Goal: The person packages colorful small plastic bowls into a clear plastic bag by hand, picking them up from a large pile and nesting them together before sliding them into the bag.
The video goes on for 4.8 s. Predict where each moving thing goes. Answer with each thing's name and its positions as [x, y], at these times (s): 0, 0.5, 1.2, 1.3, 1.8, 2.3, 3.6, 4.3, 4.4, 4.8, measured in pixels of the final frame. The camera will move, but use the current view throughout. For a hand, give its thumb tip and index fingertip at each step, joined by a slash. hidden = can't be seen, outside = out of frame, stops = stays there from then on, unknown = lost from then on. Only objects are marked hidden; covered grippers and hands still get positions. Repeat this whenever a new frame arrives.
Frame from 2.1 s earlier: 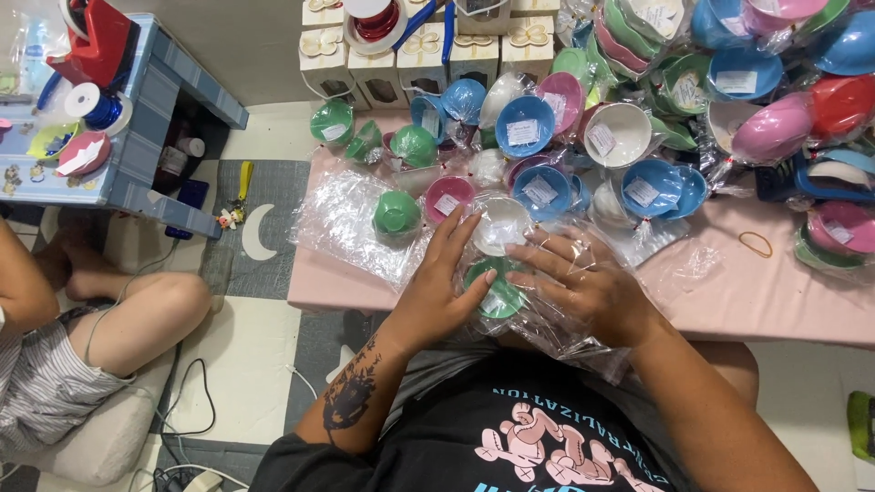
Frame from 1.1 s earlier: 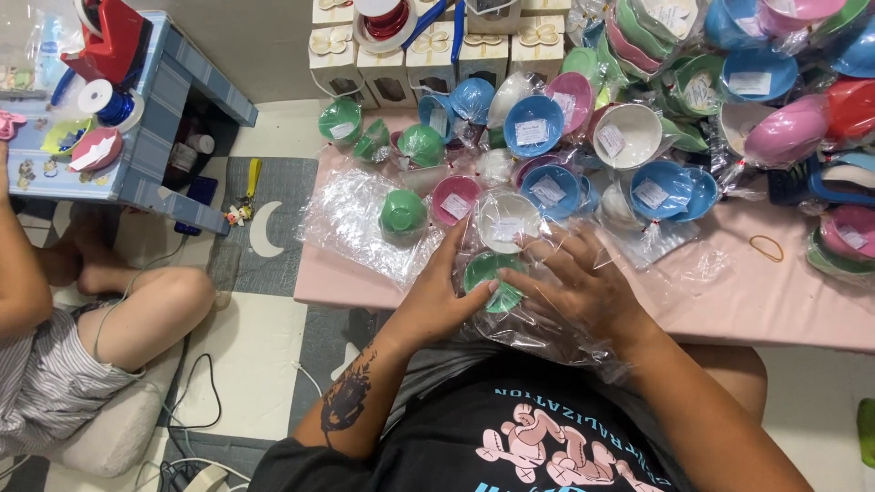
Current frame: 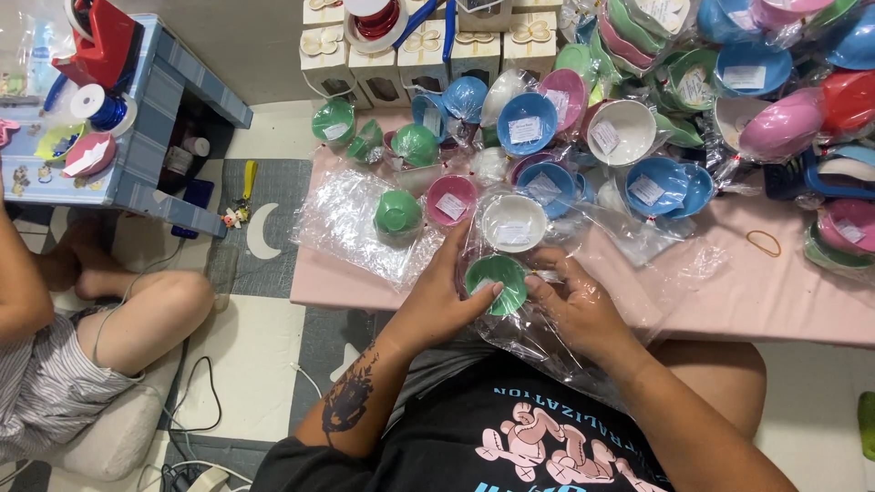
clear plastic bag: [561, 294] [561, 299] [569, 305] [576, 304] [578, 303] [579, 305] [563, 304] [563, 293] stops
blue bowl: [656, 186] [656, 186] [656, 186] [656, 186] [660, 190] [752, 210] [575, 330] [516, 295] stops
left hand: [505, 286]/[472, 210] [490, 277]/[472, 219] [493, 275]/[504, 236] [496, 276]/[503, 235] [495, 277]/[502, 235] [493, 276]/[500, 238] [488, 275]/[499, 234] [492, 276]/[500, 231] stops
right hand: [528, 280]/[528, 263] [538, 279]/[558, 265] [610, 301]/[592, 288] [723, 269]/[688, 264] [644, 231]/[642, 215] [745, 243]/[774, 253] [622, 326]/[600, 320] [544, 325]/[549, 288] [535, 315]/[542, 287] [538, 309]/[549, 259]

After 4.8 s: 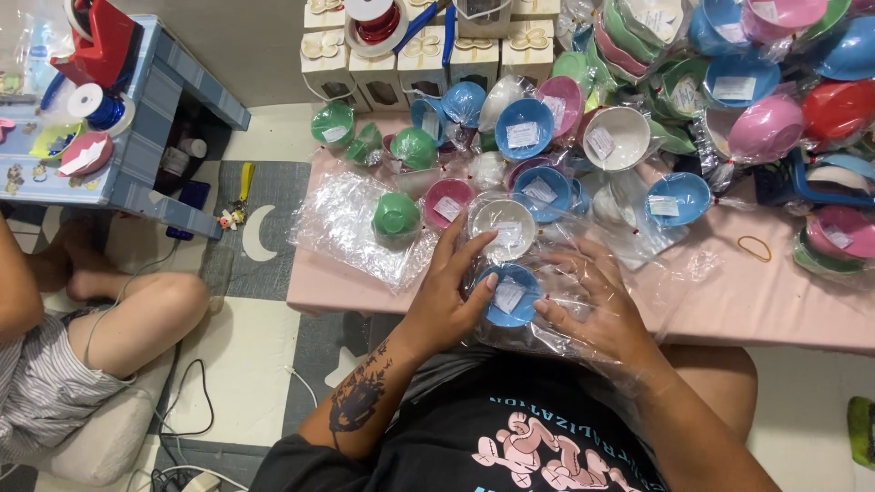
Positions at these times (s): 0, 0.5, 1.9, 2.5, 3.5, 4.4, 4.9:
clear plastic bag: [558, 290] [557, 293] [558, 290] [549, 296] [574, 312] stops
white bowl: [502, 230] [507, 230] [512, 219] [499, 223] [494, 217] [491, 211] [488, 212]
blue bowl: [509, 295] [492, 292] [495, 284] [497, 283] [503, 281] [498, 280] [497, 276]
left hand: [494, 279]/[496, 231] [502, 287]/[501, 233] [494, 281]/[509, 245] [500, 286]/[511, 246] [504, 283]/[513, 237] [501, 278]/[508, 235] [500, 278]/[506, 233]
right hand: [535, 309]/[546, 260] [515, 308]/[508, 285] [545, 274]/[573, 227] [535, 252]/[530, 220] [742, 249]/[732, 240] [565, 234]/[578, 220] [526, 301]/[523, 246]

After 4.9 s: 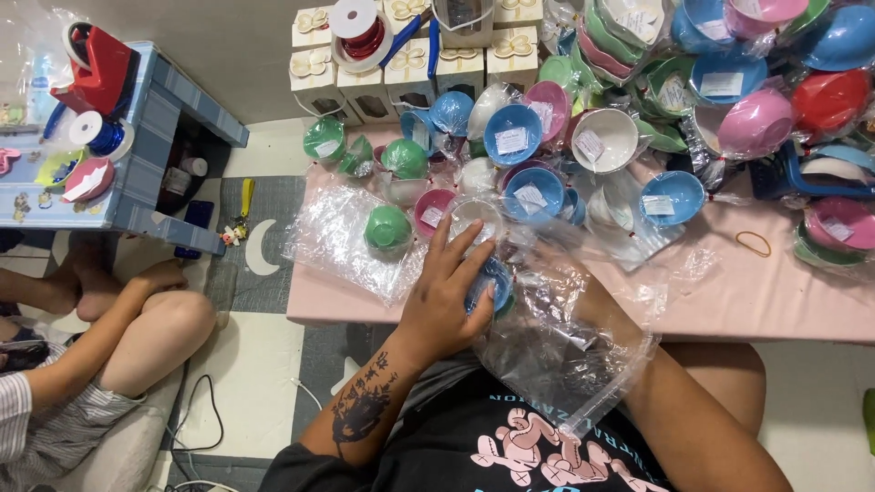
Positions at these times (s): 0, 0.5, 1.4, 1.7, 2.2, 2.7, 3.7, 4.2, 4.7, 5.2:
clear plastic bag: [563, 314] [563, 299] [568, 297] [558, 304] [557, 300] [560, 290] [543, 291] [543, 293] [531, 300] [530, 302]
white bowl: [476, 223] [480, 214] [481, 217] [482, 218] [490, 218] [509, 223] [488, 228] stops
blue bowl: [488, 286] [497, 270] [498, 274] [499, 278] [504, 280] [523, 285] [491, 290] [493, 301] stops
blue bowl: [533, 195] [533, 195] [703, 210] [775, 281] [647, 342] [577, 313] [550, 324] [553, 318] [541, 336] [544, 323]
left hand: [491, 288]/[495, 243] [499, 273]/[499, 229] [504, 279]/[500, 231] [506, 281]/[501, 232] [513, 285]/[507, 231] [516, 288]/[528, 236] [482, 286]/[451, 224] [528, 343]/[524, 336] [521, 361]/[537, 337] [512, 349]/[527, 332]
right hand: [520, 309]/[516, 253] [589, 237]/[583, 231] [700, 228]/[729, 225] [787, 289]/[861, 264] [663, 332]/[667, 294] [575, 292]/[564, 262] [569, 360]/[542, 326] [569, 354]/[555, 304] [553, 339]/[529, 322] [548, 356]/[545, 316]

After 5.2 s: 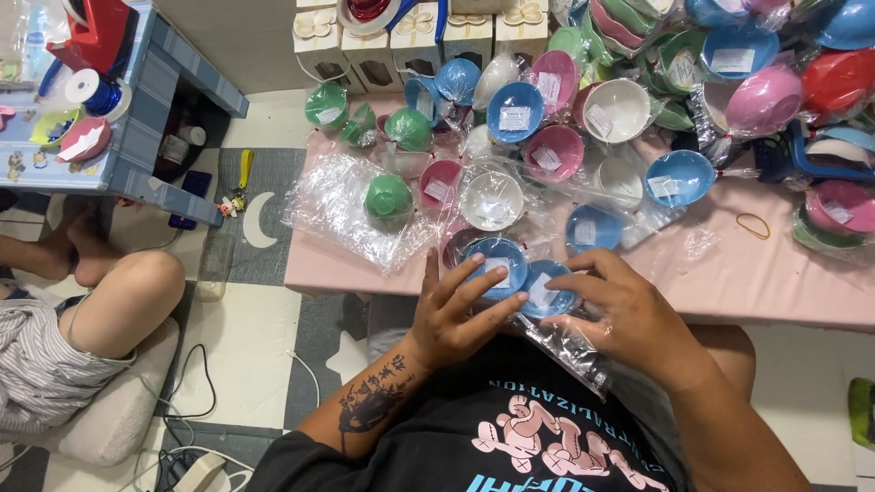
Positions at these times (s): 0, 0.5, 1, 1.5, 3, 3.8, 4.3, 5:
clear plastic bag: [533, 271] [533, 271] [524, 248] [529, 254] [525, 267] [549, 267] [560, 267] [556, 264]
white bowl: [491, 200] [491, 200] [476, 189] [475, 190] [488, 198] [514, 203] [526, 191] [522, 192]
blue bowl: [494, 268] [487, 264] [466, 244] [471, 248] [486, 286] [507, 293] [517, 276] [521, 274]
blue bowl: [547, 290] [536, 304] [537, 289] [525, 298] [482, 258] [507, 265] [524, 235] [525, 236]
left hand: [514, 315]/[529, 299] [513, 316]/[530, 297] [494, 295]/[507, 269] [494, 304]/[515, 275] [455, 271]/[430, 211] [477, 249]/[479, 197] [485, 312]/[480, 214] [510, 291]/[487, 226]
right hand: [548, 326]/[547, 286] [541, 326]/[518, 286] [564, 280]/[538, 276] [548, 287]/[529, 278] [506, 302]/[499, 290] [553, 303]/[537, 294] [553, 276]/[539, 266] [552, 273]/[548, 269]

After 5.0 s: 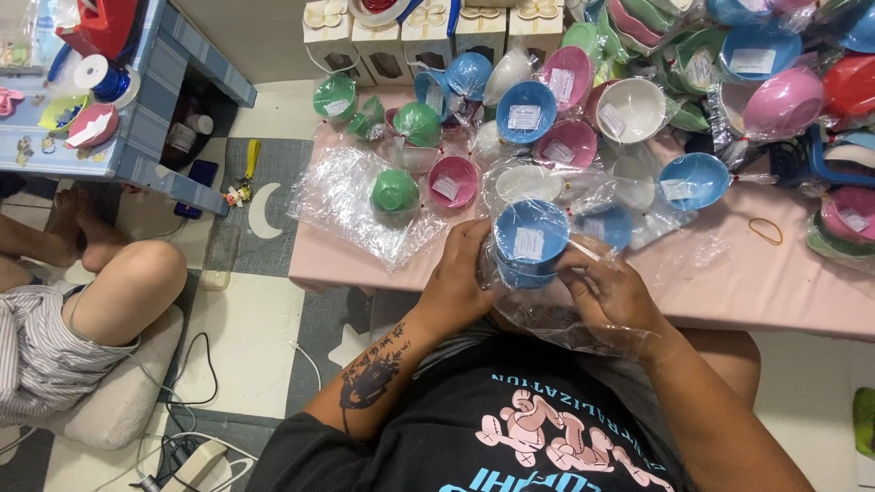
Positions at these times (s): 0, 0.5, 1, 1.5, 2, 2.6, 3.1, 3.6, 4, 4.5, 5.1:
clear plastic bag: [561, 262] [553, 263] [545, 255] [533, 249] [545, 260] [554, 261] stops
green bowl: hidden hidden hidden hidden hidden [504, 245] [518, 241] [528, 233] [527, 239] [525, 242] [516, 246]
white bowl: [529, 189] [520, 192] [519, 199] [536, 214] [524, 203] [546, 205] [552, 198] [551, 194] [547, 195] [537, 189] [539, 195]
blue bowl: [525, 272] [526, 297] [510, 292] [475, 286] [481, 294] [489, 293] [495, 293] [509, 293] [507, 295] [510, 296] hidden
blue bowl: [530, 234] [523, 261] [507, 262] [502, 270] [506, 272] [518, 269] [518, 269] [520, 259] [516, 268] [515, 273] [509, 284]
pink bowl: hidden hidden [473, 232] [477, 226] [467, 232] [484, 233] [495, 230] [496, 228] [495, 229] [498, 227] [490, 233]
left hand: [514, 289]/[492, 223] [493, 285]/[484, 212] [542, 322]/[554, 313] [590, 368]/[612, 347] [477, 275]/[457, 211] [510, 276]/[485, 211] [523, 261]/[488, 215] [517, 249]/[485, 203] [516, 257]/[484, 210] [512, 261]/[486, 205] [500, 256]/[480, 201]
right hand: [557, 272]/[553, 268] [561, 295]/[543, 292] [547, 331]/[535, 306] [511, 308]/[515, 281] [516, 293]/[519, 294] [512, 311]/[512, 306] [515, 309]/[516, 306] [545, 282]/[559, 265] [536, 279]/[563, 235] [530, 280]/[564, 217] [534, 277]/[540, 278]

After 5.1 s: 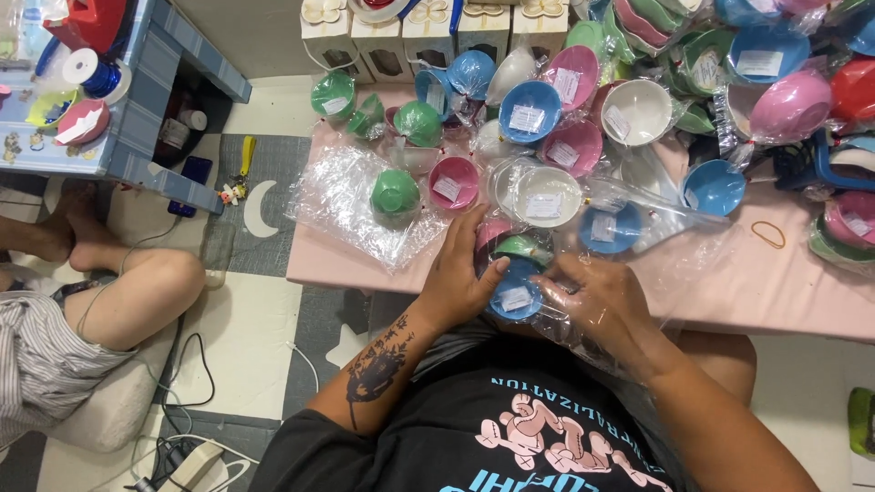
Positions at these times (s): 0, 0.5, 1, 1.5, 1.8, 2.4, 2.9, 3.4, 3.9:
clear plastic bag: [563, 260] [555, 263] [544, 264] [546, 267] [541, 266] [547, 269] [545, 267] [544, 260] [540, 268]
green bowl: [521, 250] [511, 251] [499, 243] [499, 244] [496, 246] [535, 253] [534, 263] [522, 258] [493, 262]
blue bowl: [514, 288] [504, 288] [486, 274] [488, 275] [484, 278] [483, 275] [483, 275] [481, 281] hidden
pink bowl: [495, 236] [486, 237] [484, 219] [482, 219] [481, 220] [482, 230] [477, 225] [475, 225] hidden
left hand: [505, 260]/[485, 204] [506, 317]/[465, 233] [501, 286]/[479, 226] [488, 273]/[480, 223] [489, 274]/[478, 223] [484, 270]/[470, 221] [476, 272]/[474, 223] [516, 301]/[486, 228] [520, 277]/[535, 259]
right hand: [539, 282]/[545, 282] [535, 313]/[529, 277] [527, 308]/[529, 272] [524, 287]/[530, 258] [510, 272]/[525, 247] [560, 263]/[581, 258] [571, 258]/[582, 258] [558, 255]/[567, 255] [531, 290]/[534, 268]

